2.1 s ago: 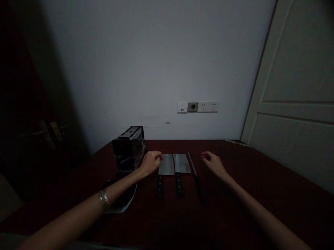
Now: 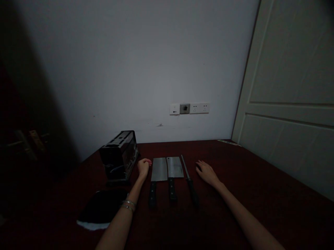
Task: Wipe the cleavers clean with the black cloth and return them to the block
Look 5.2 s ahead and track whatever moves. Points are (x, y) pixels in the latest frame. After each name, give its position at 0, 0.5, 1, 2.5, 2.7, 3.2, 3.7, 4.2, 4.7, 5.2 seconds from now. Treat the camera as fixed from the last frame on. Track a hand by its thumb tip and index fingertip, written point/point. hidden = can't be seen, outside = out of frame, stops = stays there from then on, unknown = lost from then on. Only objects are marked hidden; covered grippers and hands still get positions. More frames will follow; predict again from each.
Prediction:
steel cleaver with black handle: (159, 174) (159, 174) (159, 174) (158, 175) (156, 175) (155, 172) (155, 153) (155, 143) (161, 140) (163, 144)
left hand: (147, 164)/(151, 162) (147, 162)/(151, 161) (152, 177)/(150, 176) (155, 183)/(150, 187) (154, 184)/(149, 188) (151, 180)/(150, 181) (152, 160)/(150, 167) (156, 151)/(153, 157) (158, 147)/(162, 155) (163, 151)/(164, 159)

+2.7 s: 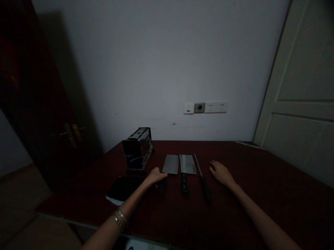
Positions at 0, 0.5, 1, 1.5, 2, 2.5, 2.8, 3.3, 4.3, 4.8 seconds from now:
black cloth with white edge: (124, 190) (124, 190) (124, 190) (124, 190) (124, 190) (124, 190) (124, 190) (124, 190) (129, 183) (140, 173)
steel cleaver with black handle: (170, 169) (168, 166) (169, 148) (169, 139) (175, 137) (176, 141) (176, 142) (177, 143) (179, 146) (179, 137)
left hand: (167, 176)/(163, 178) (165, 172)/(164, 173) (166, 153)/(165, 160) (170, 146)/(167, 151) (173, 142)/(176, 151) (177, 146)/(178, 154) (176, 148)/(177, 155) unknown

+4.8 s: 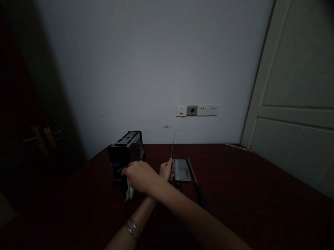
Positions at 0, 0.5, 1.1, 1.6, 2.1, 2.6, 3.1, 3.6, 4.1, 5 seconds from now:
black cloth with white edge: (128, 186) (179, 146) (191, 145) (199, 131) (178, 121) (176, 122) (177, 121) (174, 134) (171, 144) (181, 120)
steel cleaver with black handle: (172, 142) (172, 132) (173, 141) (174, 139) (174, 140) (173, 140) (174, 140) (171, 137) (170, 133) (177, 141)
right hand: (129, 175)/(124, 176) (188, 133)/(182, 135) (191, 139)/(192, 134) (202, 125)/(204, 124) (180, 119)/(177, 115) (175, 128)/(170, 121) (172, 125)/(169, 118) (170, 139)/(167, 131) (167, 154)/(163, 144) (176, 125)/(174, 117)

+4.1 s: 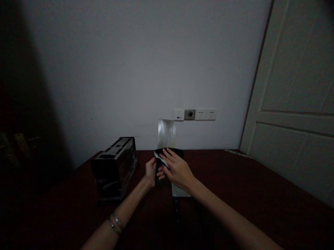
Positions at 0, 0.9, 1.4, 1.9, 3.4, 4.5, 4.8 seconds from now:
black cloth with white edge: (168, 156) (179, 127) (172, 151) (170, 159) (176, 173) (158, 211) (158, 211)
steel cleaver with black handle: (166, 141) (175, 151) (170, 140) (169, 141) stops
left hand: (157, 155)/(160, 165) (166, 158)/(171, 171) (160, 156)/(164, 166) (159, 156)/(162, 166) (163, 151)/(167, 161) stops
right hand: (163, 167)/(159, 155) (173, 133)/(171, 123) (167, 161)/(162, 150) (167, 170)/(160, 158) (176, 163)/(174, 156) (164, 177)/(161, 181) (174, 162)/(170, 167)

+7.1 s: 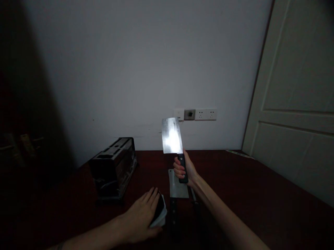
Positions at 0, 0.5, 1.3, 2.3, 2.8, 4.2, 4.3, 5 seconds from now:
black cloth with white edge: (159, 211) (156, 203) (165, 130) (169, 127) (172, 132) (169, 133) (168, 130) (166, 127)
steel cleaver with black handle: (173, 142) (177, 140) (171, 148) (169, 149) (173, 148) (174, 146) stops
left hand: (160, 231)/(162, 196) (153, 217)/(160, 199) (168, 130)/(169, 125) (172, 130)/(174, 123) (174, 140)/(177, 130) (170, 140)/(174, 131) (168, 135)/(172, 128) (166, 133)/(170, 125)

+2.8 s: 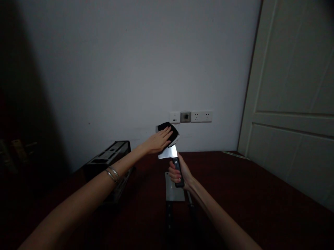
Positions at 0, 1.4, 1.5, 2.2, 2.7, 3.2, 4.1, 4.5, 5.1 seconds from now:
black cloth with white edge: (168, 135) (165, 136) (163, 133) (162, 130) (167, 142) (167, 149) (166, 146) (167, 149) (160, 146)
steel cleaver with black handle: (169, 151) (170, 149) (169, 148) (170, 146) (175, 141) (175, 141) (171, 138) (168, 139) (169, 142)
left hand: (170, 143)/(173, 133) (166, 143)/(170, 134) (164, 138)/(168, 130) (161, 136)/(166, 128) (166, 152)/(174, 142) (165, 158)/(174, 152) (165, 149)/(167, 143) (168, 154)/(169, 148) (160, 149)/(161, 144)
right hand: (177, 153)/(176, 167) (177, 152)/(177, 166) (177, 152)/(177, 166) (178, 151)/(178, 166) (182, 149)/(183, 162) (183, 149)/(183, 163) (181, 148)/(178, 162) (179, 150)/(175, 163) (167, 157)/(171, 160)

